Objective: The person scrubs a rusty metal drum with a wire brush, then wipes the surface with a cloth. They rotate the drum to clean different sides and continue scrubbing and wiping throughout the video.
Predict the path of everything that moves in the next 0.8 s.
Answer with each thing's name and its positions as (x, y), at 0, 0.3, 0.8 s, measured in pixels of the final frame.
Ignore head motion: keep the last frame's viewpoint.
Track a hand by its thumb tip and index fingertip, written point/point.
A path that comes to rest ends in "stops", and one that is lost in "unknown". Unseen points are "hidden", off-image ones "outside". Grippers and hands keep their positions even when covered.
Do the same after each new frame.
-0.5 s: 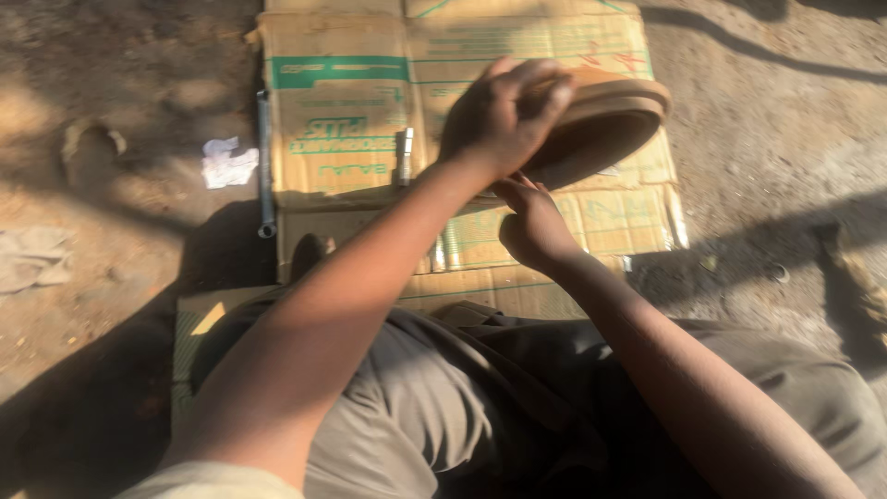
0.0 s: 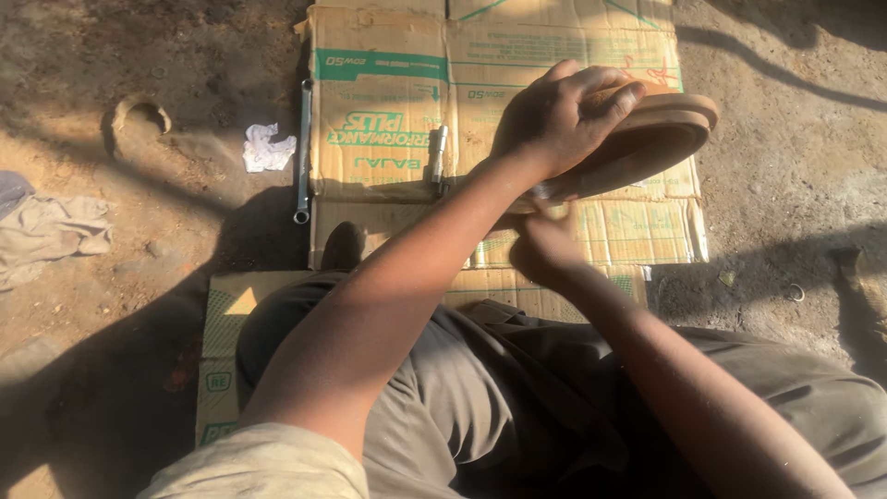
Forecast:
rusty metal drum: (624, 146) (570, 146) (629, 110)
wooden-handled wire brush: (527, 207) (368, 211) (372, 191)
left hand: (638, 98)/(622, 78) (582, 97)/(567, 78) (643, 73)/(619, 42)
right hand: (530, 244)/(492, 225) (477, 244)/(461, 239) (395, 265)/(379, 257)

